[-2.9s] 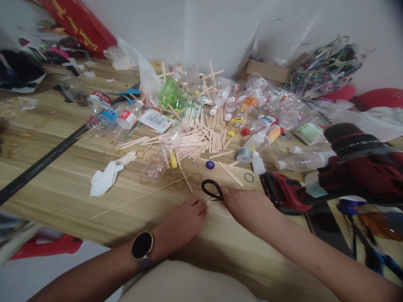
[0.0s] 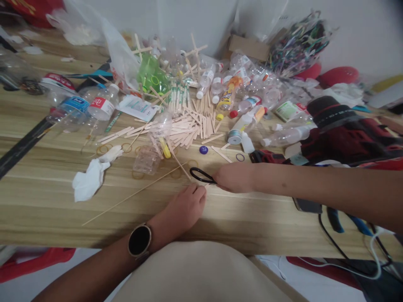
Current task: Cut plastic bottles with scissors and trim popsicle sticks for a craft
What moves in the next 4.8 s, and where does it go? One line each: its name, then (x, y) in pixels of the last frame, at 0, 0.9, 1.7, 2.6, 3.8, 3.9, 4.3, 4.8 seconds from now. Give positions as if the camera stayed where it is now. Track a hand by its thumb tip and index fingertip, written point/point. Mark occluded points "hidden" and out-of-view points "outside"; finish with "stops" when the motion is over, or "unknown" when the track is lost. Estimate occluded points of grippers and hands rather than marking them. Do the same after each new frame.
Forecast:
black loop-handled scissors: (209, 178) (208, 179) (206, 183) (227, 193) (224, 194) (231, 190) (222, 196) (232, 193)
wooden popsicle stick: (207, 185) (206, 185) (199, 192) (203, 187) (214, 175) (212, 180) (212, 178) (212, 176)
left hand: (198, 198)/(202, 198) (199, 198)/(202, 197) (190, 213)/(195, 209) (174, 210)/(182, 207) (209, 195)/(211, 201) (206, 196)/(209, 199) unknown
right hand: (217, 192)/(221, 190) (220, 187)/(221, 188) (225, 187)/(224, 196) (217, 189)/(227, 198) (232, 195)/(228, 199) (223, 196)/(223, 203) (225, 193)/(219, 199) (219, 192)/(224, 207)

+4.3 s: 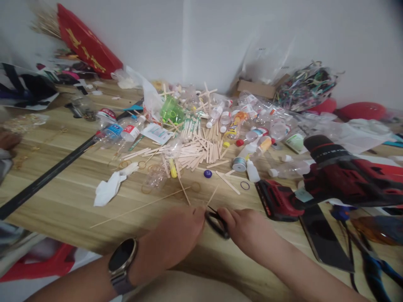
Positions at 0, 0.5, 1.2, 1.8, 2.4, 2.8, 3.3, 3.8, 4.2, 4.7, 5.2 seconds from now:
black loop-handled scissors: (220, 223) (227, 220) (228, 219) (217, 225) (225, 226) (227, 228) (226, 229) (227, 222) (229, 227) (219, 212) (219, 209)
wooden popsicle stick: (212, 203) (212, 201) (217, 196) (212, 198) (209, 198) (210, 199) (211, 198) (218, 198) (204, 191) (202, 189) (206, 194)
right hand: (222, 220)/(216, 226) (214, 216)/(219, 234) (214, 214)/(214, 225) (210, 216)/(211, 223) (208, 207)/(207, 229) (208, 207)/(206, 226) (207, 206)/(207, 224) (210, 217)/(214, 227) (219, 205)/(218, 230) (204, 202)/(208, 217) (209, 207)/(211, 211)

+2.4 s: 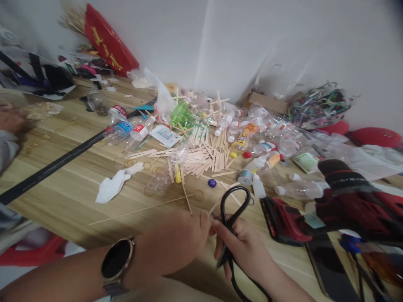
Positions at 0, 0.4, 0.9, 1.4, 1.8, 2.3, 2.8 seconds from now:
black loop-handled scissors: (229, 243) (230, 245) (231, 247) (234, 241) (235, 246) (223, 227) (224, 223)
wooden popsicle stick: (213, 209) (214, 210) (215, 210) (224, 212) (212, 202) (206, 199) (210, 205)
left hand: (192, 230)/(199, 229) (193, 228)/(199, 228) (196, 229)/(203, 228) (223, 221)/(210, 235) (213, 202)/(204, 218) (200, 204)/(202, 216) (197, 214)/(201, 220)
right hand: (213, 220)/(208, 243) (213, 220)/(208, 239) (214, 221)/(210, 238) (218, 233)/(217, 243) (227, 221)/(221, 247) (209, 214)/(211, 230) (214, 220)/(213, 223)

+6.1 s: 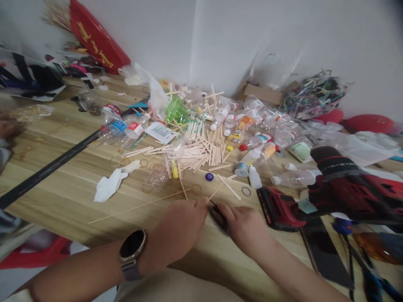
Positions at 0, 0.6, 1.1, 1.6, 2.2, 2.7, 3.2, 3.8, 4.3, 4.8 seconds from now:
black loop-handled scissors: (219, 218) (232, 231) (230, 226) (234, 231) (228, 227) (227, 214) (229, 232) (233, 233) (228, 226) (227, 209)
wooden popsicle stick: (213, 194) (215, 193) (217, 192) (223, 194) (220, 193) (216, 191) (218, 193) (220, 190) (220, 189) (216, 192)
left hand: (197, 212)/(205, 211) (197, 210)/(207, 203) (203, 207)/(211, 201) (202, 203)/(214, 196) (203, 207)/(215, 195) (204, 204)/(208, 201) (202, 205)/(213, 198) (205, 204)/(215, 194) (205, 204)/(214, 196) (209, 202)/(209, 205)
right hand: (213, 207)/(212, 220) (213, 203)/(212, 221) (213, 204)/(213, 221) (219, 199)/(212, 221) (215, 200)/(212, 219) (211, 203)/(213, 216) (215, 199)/(209, 218) (220, 198)/(212, 215) (215, 197)/(213, 216) (214, 203)/(216, 216)

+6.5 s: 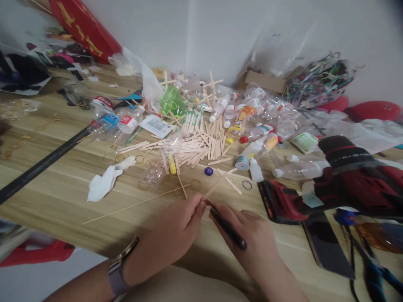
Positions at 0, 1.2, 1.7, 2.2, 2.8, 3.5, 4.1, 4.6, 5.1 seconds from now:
black loop-handled scissors: (225, 226) (229, 222) (231, 221) (234, 226) (228, 212) (229, 215) (223, 234) (235, 224) (234, 240)
wooden popsicle stick: (215, 187) (221, 196) (217, 202) (218, 198) (220, 194) (220, 193) (220, 191) (225, 195) (223, 194)
left hand: (204, 201)/(210, 205) (199, 218)/(205, 217) (205, 218)/(209, 220) (205, 213)/(207, 214) (208, 207)/(208, 212) (197, 191)/(200, 180) (211, 204)/(208, 222) (204, 211)/(210, 210) (206, 201)/(208, 217)
right hand: (219, 212)/(212, 207) (219, 220)/(215, 228) (219, 217)/(218, 236) (218, 210)/(220, 236) (219, 212)/(217, 221) (216, 211)/(214, 222) (233, 217)/(222, 206) (219, 216)/(215, 234) (221, 221)/(216, 210)

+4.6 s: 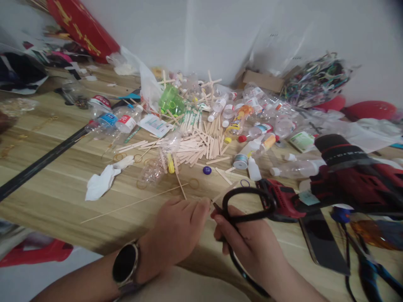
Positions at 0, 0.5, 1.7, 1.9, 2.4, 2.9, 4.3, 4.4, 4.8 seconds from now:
black loop-handled scissors: (232, 221) (230, 237) (228, 229) (231, 228) (223, 230) (219, 207) (261, 230) (263, 237) (254, 247)
wooden popsicle stick: (222, 193) (220, 192) (215, 205) (216, 202) (192, 185) (197, 186) (216, 210) (215, 218) (211, 237)
left hand: (201, 209)/(207, 208) (203, 199)/(205, 214) (202, 211)/(206, 216) (203, 213)/(208, 217) (197, 190)/(192, 211) (211, 213)/(197, 213) (199, 217)/(201, 235) (197, 219)/(198, 239) (193, 233)/(193, 264)
right hand: (216, 213)/(212, 231) (218, 218)/(214, 208) (218, 218)/(212, 216) (215, 217)/(210, 233) (231, 211)/(221, 199) (227, 194)/(223, 184) (261, 241)/(252, 217) (265, 248)/(255, 220) (255, 265)/(243, 233)

